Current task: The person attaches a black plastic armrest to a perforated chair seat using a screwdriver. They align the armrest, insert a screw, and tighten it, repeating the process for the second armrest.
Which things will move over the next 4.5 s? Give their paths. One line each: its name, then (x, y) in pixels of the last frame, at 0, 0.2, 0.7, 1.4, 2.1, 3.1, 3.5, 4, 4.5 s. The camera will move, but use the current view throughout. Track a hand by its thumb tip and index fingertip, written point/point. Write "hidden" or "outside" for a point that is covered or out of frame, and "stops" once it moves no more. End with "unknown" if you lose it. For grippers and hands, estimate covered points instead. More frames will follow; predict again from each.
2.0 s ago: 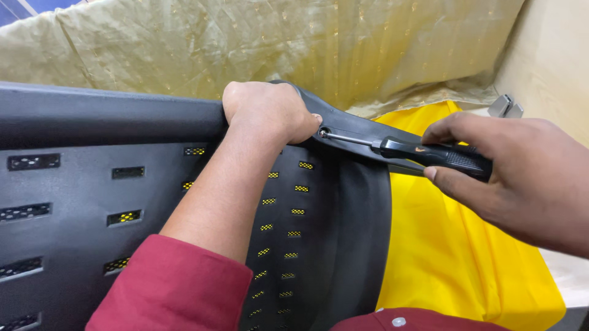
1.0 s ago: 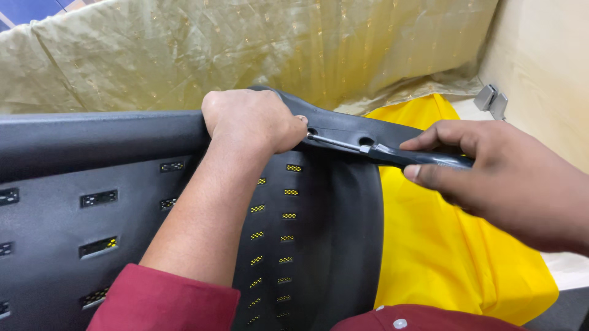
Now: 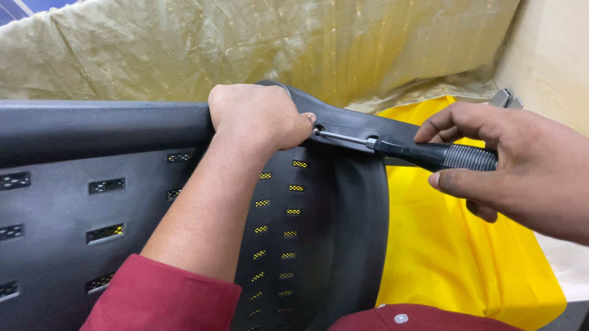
black-handled screwdriver: (414, 152) (408, 151) (405, 146) (404, 154) (397, 144) (398, 143) (389, 142) (408, 129) (401, 122)
black plastic armrest: (348, 123) (348, 121) (345, 118) (344, 121) (342, 122) (337, 117) (337, 118) (341, 110) (335, 106)
small metal screw: (318, 131) (318, 130) (314, 126) (312, 129) (311, 129) (308, 125) (308, 127) (311, 122) (306, 118)
left hand: (311, 125)/(276, 127) (308, 148)/(274, 133) (316, 148)/(271, 128) (320, 146)/(275, 128) (316, 145)/(269, 122) (312, 142)/(260, 119) (315, 143)/(263, 124) (319, 138)/(262, 118) (314, 135)/(260, 118)
right hand: (429, 175)/(428, 142) (430, 181)/(423, 138) (426, 158)/(425, 143) (418, 182)/(414, 154) (403, 165)/(408, 140) (416, 131)/(404, 131) (405, 156)/(403, 141) (432, 144)/(418, 118) (425, 104)/(421, 114)

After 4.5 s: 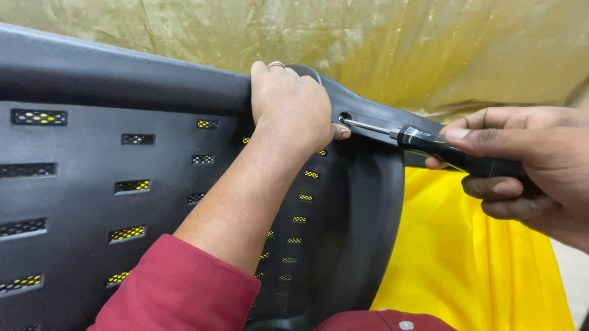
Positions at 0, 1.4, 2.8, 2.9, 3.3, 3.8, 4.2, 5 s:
black-handled screwdriver: (434, 147) (413, 135) (410, 154) (410, 152) (420, 154) (424, 153) (408, 151) (408, 150)
black perforated chair seat: (202, 184) (189, 181) (183, 180) (185, 179) (185, 188) (189, 182) stops
black plastic armrest: (374, 115) (365, 116) (357, 120) (360, 119) stops
left hand: (346, 136)/(298, 106) (334, 137)/(291, 108) (327, 140)/(286, 117) (330, 140)/(287, 115) (336, 141)/(288, 109) (338, 139)/(290, 107) (333, 140)/(287, 112) (334, 142)/(289, 112)
right hand: (464, 135)/(456, 145) (447, 129)/(435, 146) (439, 142)/(416, 156) (427, 150)/(419, 157) (433, 182)/(427, 148) (429, 181)/(427, 136) (434, 143)/(423, 169) (424, 157)/(419, 157)

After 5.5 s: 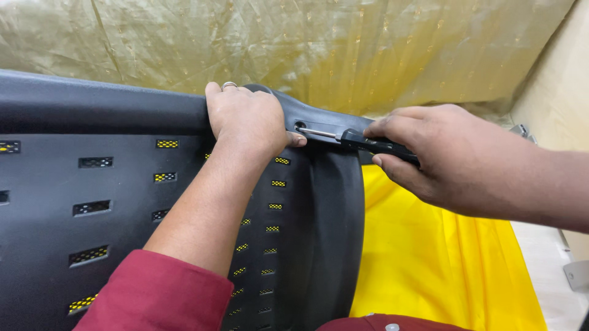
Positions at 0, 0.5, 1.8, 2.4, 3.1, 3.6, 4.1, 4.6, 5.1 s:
black-handled screwdriver: (364, 142) (377, 136) (366, 135) (359, 134) (353, 135) (371, 132) (365, 134) (360, 137) (367, 131)
right hand: (372, 164)/(360, 131) (399, 158)/(390, 123) (377, 153)/(368, 126) (373, 121)/(361, 140) (368, 142)/(374, 131) (392, 154)/(383, 123) (384, 135)/(381, 139) (369, 154)/(366, 131) (383, 153)/(371, 117)

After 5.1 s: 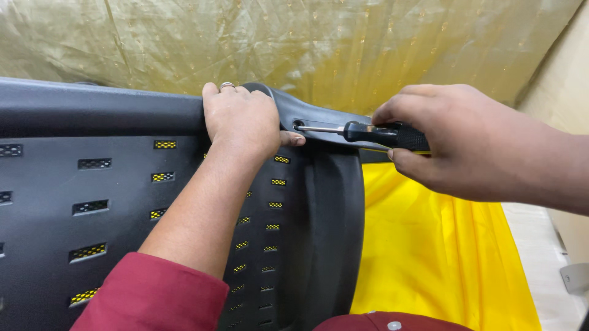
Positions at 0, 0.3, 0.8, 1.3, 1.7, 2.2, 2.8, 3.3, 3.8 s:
black-handled screwdriver: (370, 133) (360, 137) (355, 140) (375, 144) (342, 147) (357, 137) (360, 114) (365, 121) (356, 126)
black perforated chair seat: (164, 202) (164, 203) (155, 205) (155, 212) (150, 213) (150, 204) stops
black plastic armrest: (327, 120) (326, 120) (316, 118) (322, 118) (313, 119) (313, 121) (308, 117) stops
left hand: (303, 147)/(255, 120) (303, 146)/(254, 120) (293, 146)/(247, 124) (269, 145)/(234, 121) (253, 137)/(230, 118) (244, 131)/(234, 126) stops
right hand: (386, 156)/(373, 120) (384, 165)/(368, 132) (373, 130)/(368, 142) (401, 161)/(389, 137) (359, 180)/(353, 154) (376, 158)/(370, 126) (398, 120)/(389, 73) (377, 127)/(425, 112) (381, 141)/(399, 106)

